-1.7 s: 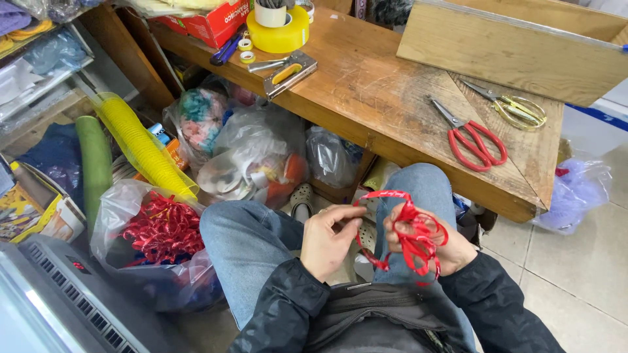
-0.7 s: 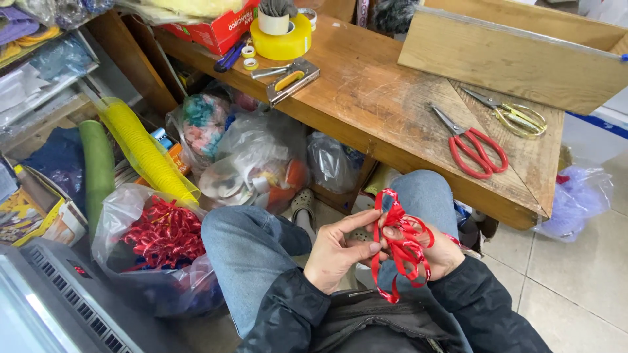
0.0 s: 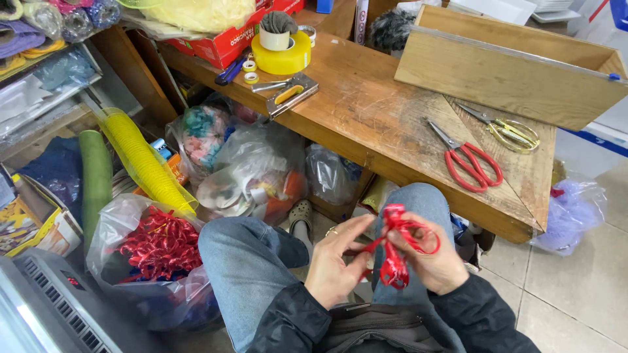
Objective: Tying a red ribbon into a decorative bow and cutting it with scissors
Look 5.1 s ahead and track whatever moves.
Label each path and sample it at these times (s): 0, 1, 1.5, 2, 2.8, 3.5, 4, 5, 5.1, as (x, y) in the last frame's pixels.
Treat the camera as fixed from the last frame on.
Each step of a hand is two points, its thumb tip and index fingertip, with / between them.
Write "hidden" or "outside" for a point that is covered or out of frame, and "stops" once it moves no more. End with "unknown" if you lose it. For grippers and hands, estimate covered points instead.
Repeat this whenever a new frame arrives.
red ribbon bow: (394, 245) (606, 192) hidden hidden (431, 211) (396, 251) (392, 250) (382, 251) (383, 251)
left hand: (362, 255)/(373, 219) (331, 231)/(349, 215) (373, 62)/(377, 59) (180, 46)/(183, 26) (343, 219)/(361, 228) (340, 230)/(340, 226) (359, 254)/(359, 227) (364, 261)/(361, 226) (365, 261)/(361, 225)

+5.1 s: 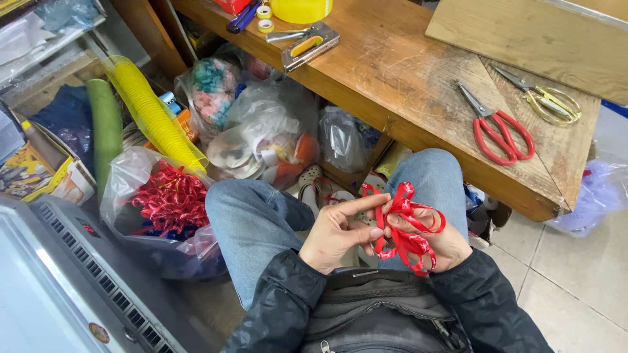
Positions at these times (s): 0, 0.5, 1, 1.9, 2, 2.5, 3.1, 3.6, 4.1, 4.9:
red ribbon bow: (403, 225) (407, 224) (401, 229) (457, 166) (461, 161) (492, 160) (415, 207) (412, 211) stops
left hand: (385, 234)/(384, 197) (387, 235)/(385, 195) (372, 221)/(366, 181) (410, 184)/(416, 147) (402, 186)/(409, 158) (364, 160)/(370, 157) (366, 197)/(374, 195) (381, 209)/(380, 185) (388, 222)/(386, 194) (390, 222)/(388, 191)
right hand: (390, 218)/(384, 213) (386, 214)/(379, 207) (386, 222)/(387, 209) (503, 140)/(463, 141) (504, 135)/(471, 135) (516, 143)/(502, 136) (400, 196)/(398, 189) (393, 206)/(389, 196) (392, 206)/(385, 197) (391, 201)/(384, 193)

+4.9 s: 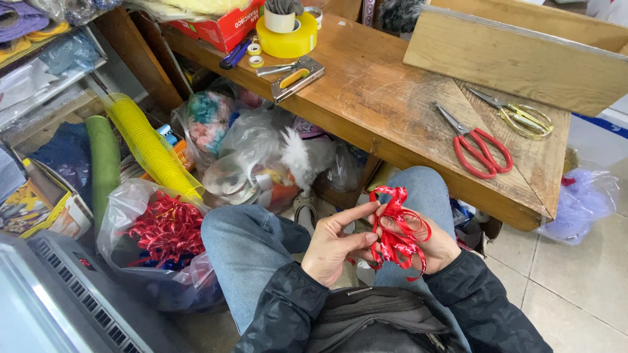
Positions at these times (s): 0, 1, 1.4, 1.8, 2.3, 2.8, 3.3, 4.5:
red ribbon bow: (396, 227) (396, 236) (434, 246) (610, 210) (590, 217) (498, 220) (476, 274) (446, 234)
left hand: (378, 237)/(375, 207) (342, 239)/(360, 216) (325, 243)/(338, 235) (346, 261)/(345, 260) (285, 137)/(288, 134) (413, 235)/(448, 274) (371, 189)/(387, 199) (389, 235)/(392, 226)
right hand: (377, 217)/(371, 210) (393, 225)/(399, 218) (468, 230)/(452, 216) (627, 196)/outside (607, 204)/(592, 186) (508, 205)/(502, 187) (481, 272)/(462, 241) (448, 222)/(446, 210)

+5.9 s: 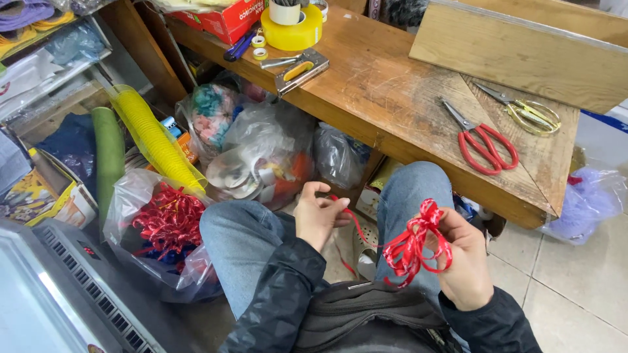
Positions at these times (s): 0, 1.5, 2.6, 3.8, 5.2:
red ribbon bow: (417, 242) (394, 245) (400, 241) (399, 222) (389, 203)
left hand: (347, 200)/(330, 192) (375, 243)/(372, 216) (375, 248)/(380, 213) (366, 203)/(363, 165) (376, 215)/(372, 210)
right hand: (417, 232)/(422, 222) (374, 232)/(370, 223) (382, 233)/(376, 228) (383, 212)/(383, 200) (384, 207)/(394, 190)

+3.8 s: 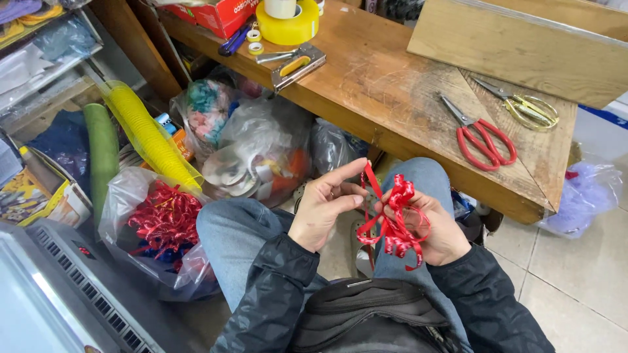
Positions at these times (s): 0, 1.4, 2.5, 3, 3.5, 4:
red ribbon bow: (397, 220) (388, 200) (286, 204) (291, 208) (299, 201) (331, 184)
gold twist tie: hidden hidden hidden (420, 251) (465, 244) (469, 130)
left hand: (364, 201)/(361, 162) (374, 212)/(370, 208) (287, 211)/(285, 209) (291, 214)/(289, 213) (297, 202)/(303, 207) (341, 188)/(345, 192)
right hand: (382, 209)/(381, 198) (382, 204)/(392, 187) (450, 196)/(451, 189) (427, 242)/(435, 255) (460, 251)/(461, 238) (443, 141)/(448, 134)

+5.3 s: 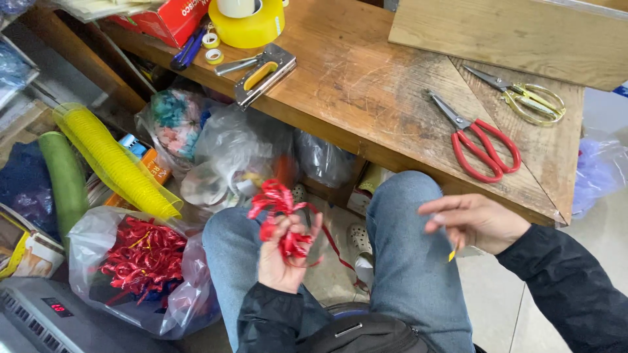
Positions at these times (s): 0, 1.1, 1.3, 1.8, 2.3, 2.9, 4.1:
red ribbon bow: (283, 220) (300, 208) (288, 208) (291, 200) (304, 209) (324, 230) (312, 233)
red-handled scissors: (475, 138) (465, 139) (465, 144) (426, 295) (434, 248) (450, 139) (450, 139)
gold twist tie: (452, 253) (415, 208) (415, 208) (415, 208) hidden hidden (323, 232)
left hand: (288, 223)/(282, 222) (304, 211)/(304, 210) (294, 211)/(293, 208) (298, 204)/(297, 197) (309, 210)/(309, 208) (329, 232)/(327, 228) (319, 236)/(314, 234)
right hand: (438, 222)/(420, 213) (463, 151)/(485, 137) (472, 143)/(467, 146) (443, 267)/(399, 315) (424, 249)/(413, 243) (344, 204)/(336, 204) (348, 228)/(345, 231)

